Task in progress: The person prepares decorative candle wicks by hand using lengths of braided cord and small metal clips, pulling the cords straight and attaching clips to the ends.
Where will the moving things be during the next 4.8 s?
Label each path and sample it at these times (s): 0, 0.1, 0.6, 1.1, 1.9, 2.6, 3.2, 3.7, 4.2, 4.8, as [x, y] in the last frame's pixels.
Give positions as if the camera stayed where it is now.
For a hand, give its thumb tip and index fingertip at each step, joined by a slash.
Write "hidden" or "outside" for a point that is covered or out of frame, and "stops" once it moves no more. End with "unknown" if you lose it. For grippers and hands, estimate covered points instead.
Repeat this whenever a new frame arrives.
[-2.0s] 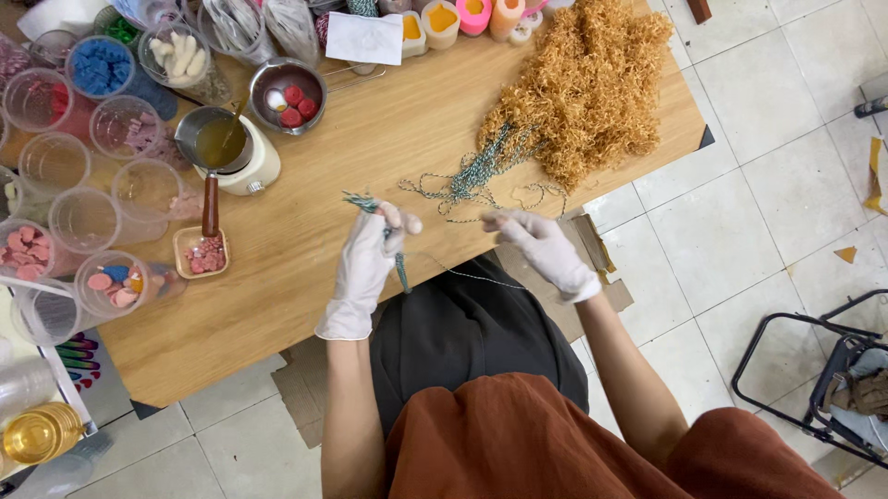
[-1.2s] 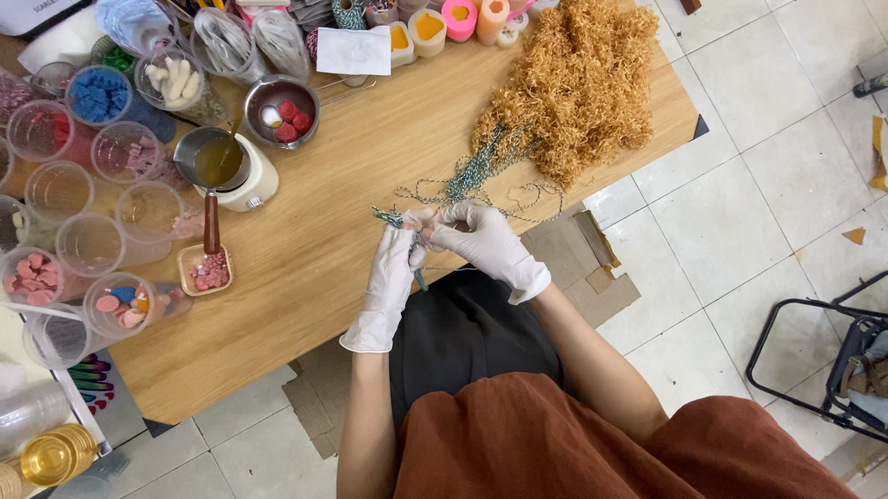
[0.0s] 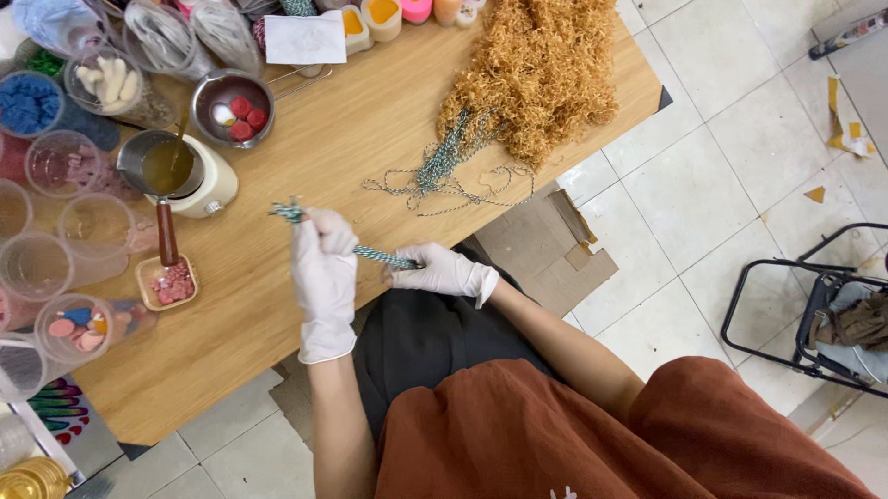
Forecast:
bundle of green-and-white braided cords: [350, 247] [346, 251] [385, 246] [368, 254] [387, 223] [380, 228] [261, 276] [265, 277] [267, 273] [346, 267]
single green-and-white cord: hidden hidden hidden [505, 181] [472, 202] [475, 206] [395, 261] [438, 273] [348, 267] hidden
left hand: [302, 218]/[323, 234] [269, 223]/[291, 240] [278, 211]/[297, 227] [317, 227]/[335, 233] [389, 220]/[404, 210] [386, 221]/[401, 225] [153, 272]/[172, 297] [128, 280]/[161, 291] [132, 280]/[175, 287] [307, 232]/[316, 232]
right hand: [390, 284]/[385, 279] [424, 267]/[425, 265] [540, 279]/[547, 236] [446, 212]/[451, 210] [414, 215]/[418, 216] [409, 239]/[409, 231] [530, 246]/[542, 251] [547, 244]/[549, 234] [441, 196]/[455, 191] [476, 157]/[481, 154]

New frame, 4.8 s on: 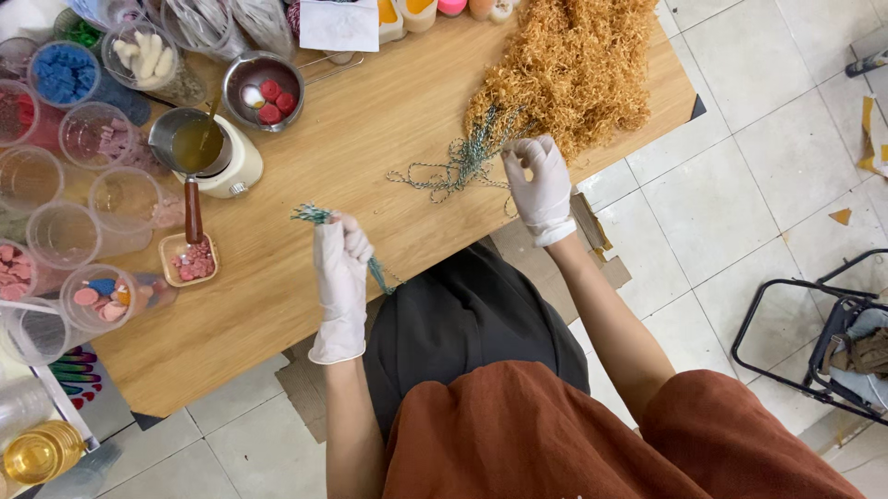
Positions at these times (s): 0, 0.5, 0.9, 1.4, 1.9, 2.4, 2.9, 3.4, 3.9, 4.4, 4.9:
bundle of green-and-white braided cords: [368, 258] [404, 179] [421, 175] [411, 231] [228, 283] [191, 324] [256, 281] [319, 361] [426, 225] [410, 236] [397, 212]
single green-and-white cord: [499, 166] [454, 168] [452, 169] [433, 180] [370, 249] [431, 264] [366, 278] [377, 276] hidden hidden hidden
left hand: [332, 221]/[341, 221] [417, 186]/[433, 187] [437, 189]/[450, 178] [361, 189]/[374, 208] [48, 309]/[89, 332] outside/[9, 396] [109, 288]/[143, 328] [181, 352]/[186, 376] [449, 230]/[449, 233] [432, 242]/[441, 250] [427, 220]/[425, 225]
right hand: [503, 155]/[508, 151] [476, 188]/[478, 179] [451, 184]/[455, 176] [448, 207]/[427, 201] [503, 236]/[503, 228] [559, 237]/[559, 234] [502, 199]/[506, 201] [504, 211]/[512, 213] [456, 253]/[462, 249] [488, 179]/[495, 177] [514, 180]/[518, 173]

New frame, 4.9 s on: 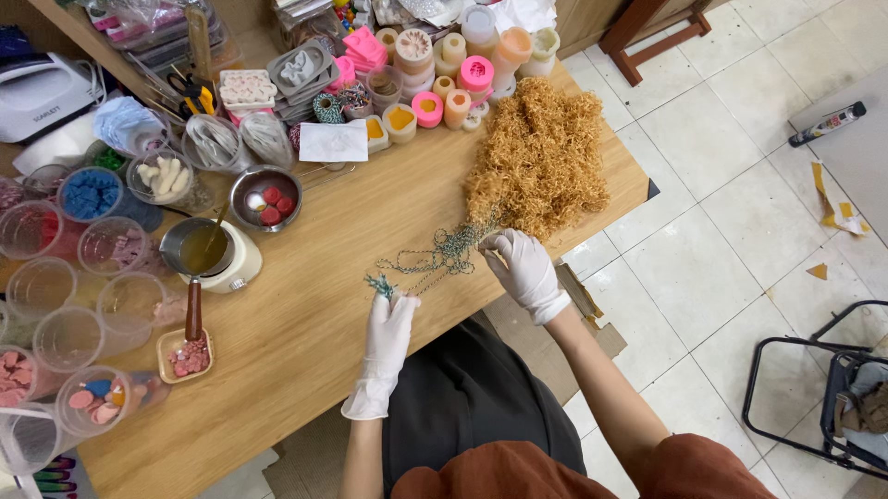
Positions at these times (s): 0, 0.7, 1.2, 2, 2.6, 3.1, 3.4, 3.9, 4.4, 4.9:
bundle of green-and-white braided cords: [383, 290] [397, 295] [396, 318] [186, 417] [125, 474] [356, 359] [384, 283] [411, 270] [433, 261] [372, 310]
single green-and-white cord: [479, 243] [411, 260] [389, 250] [321, 332] [281, 358] [304, 351] [292, 354] [295, 353] [299, 355] [284, 373]
small tuft of tan shredded paper: hidden hidden hidden hidden [464, 256] [455, 260] [483, 236] [472, 244] [464, 252] [525, 180]
left hand: [411, 295]/[410, 300] [405, 276]/[383, 265] [384, 267]/[393, 262] outside outside [411, 289]/[398, 283] [398, 299]/[382, 286] [422, 276]/[429, 279] [441, 271]/[444, 267] [373, 271]/[383, 267]
right hand: [487, 252]/[490, 245] [407, 257]/[404, 247] [380, 260]/[377, 251] [477, 270]/[476, 264] [473, 272]/[462, 236] [467, 256]/[465, 250] [496, 235]/[496, 230] [483, 241]/[483, 235] [484, 249]/[485, 241] [538, 168]/[537, 162]

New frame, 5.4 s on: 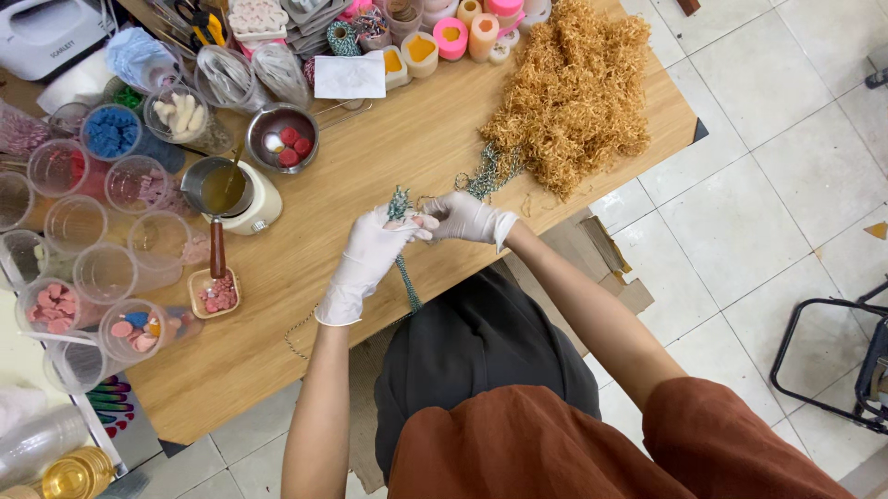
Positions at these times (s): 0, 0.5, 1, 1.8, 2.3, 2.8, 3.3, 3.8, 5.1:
bundle of green-and-white braided cords: [401, 262] [339, 286] [373, 286] [250, 330] [386, 281] [420, 271] [389, 274] [404, 284] [332, 283]
single green-and-white cord: [297, 327] [368, 267] [344, 282] [282, 320] hidden hidden hidden hidden hidden
single green-and-white cord: hidden hidden hidden hidden hidden hidden hidden [437, 235] [396, 267]
left hand: [415, 221]/[424, 222] [337, 252]/[345, 252] [387, 258]/[400, 244] [128, 328]/[164, 346] [291, 258]/[306, 277] [263, 245]/[276, 265] [350, 242]/[350, 254] [408, 256]/[414, 263] [301, 252]/[306, 247]
right hand: [422, 243]/[412, 221] [537, 136]/[541, 100] [433, 243]/[423, 242] [535, 258]/[543, 235] [453, 285]/[453, 292] [587, 274]/[597, 269] [491, 213]/[497, 204] [420, 279]/[425, 275] [476, 280]/[477, 277]

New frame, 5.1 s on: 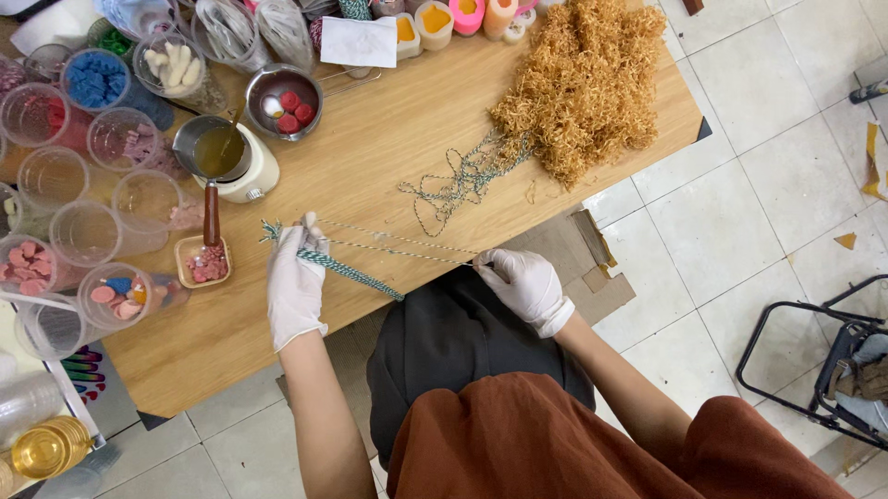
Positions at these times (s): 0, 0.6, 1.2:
bundle of green-and-white braided cords: [326, 262] [329, 243] [409, 228]
single green-and-white cord: [395, 249] [417, 252] [439, 237]
left hand: [295, 227]/[300, 222] [301, 210]/[293, 214] [435, 243]/[417, 258]
right hand: [478, 269]/[480, 265] [512, 278]/[513, 275] [444, 228]/[440, 223]

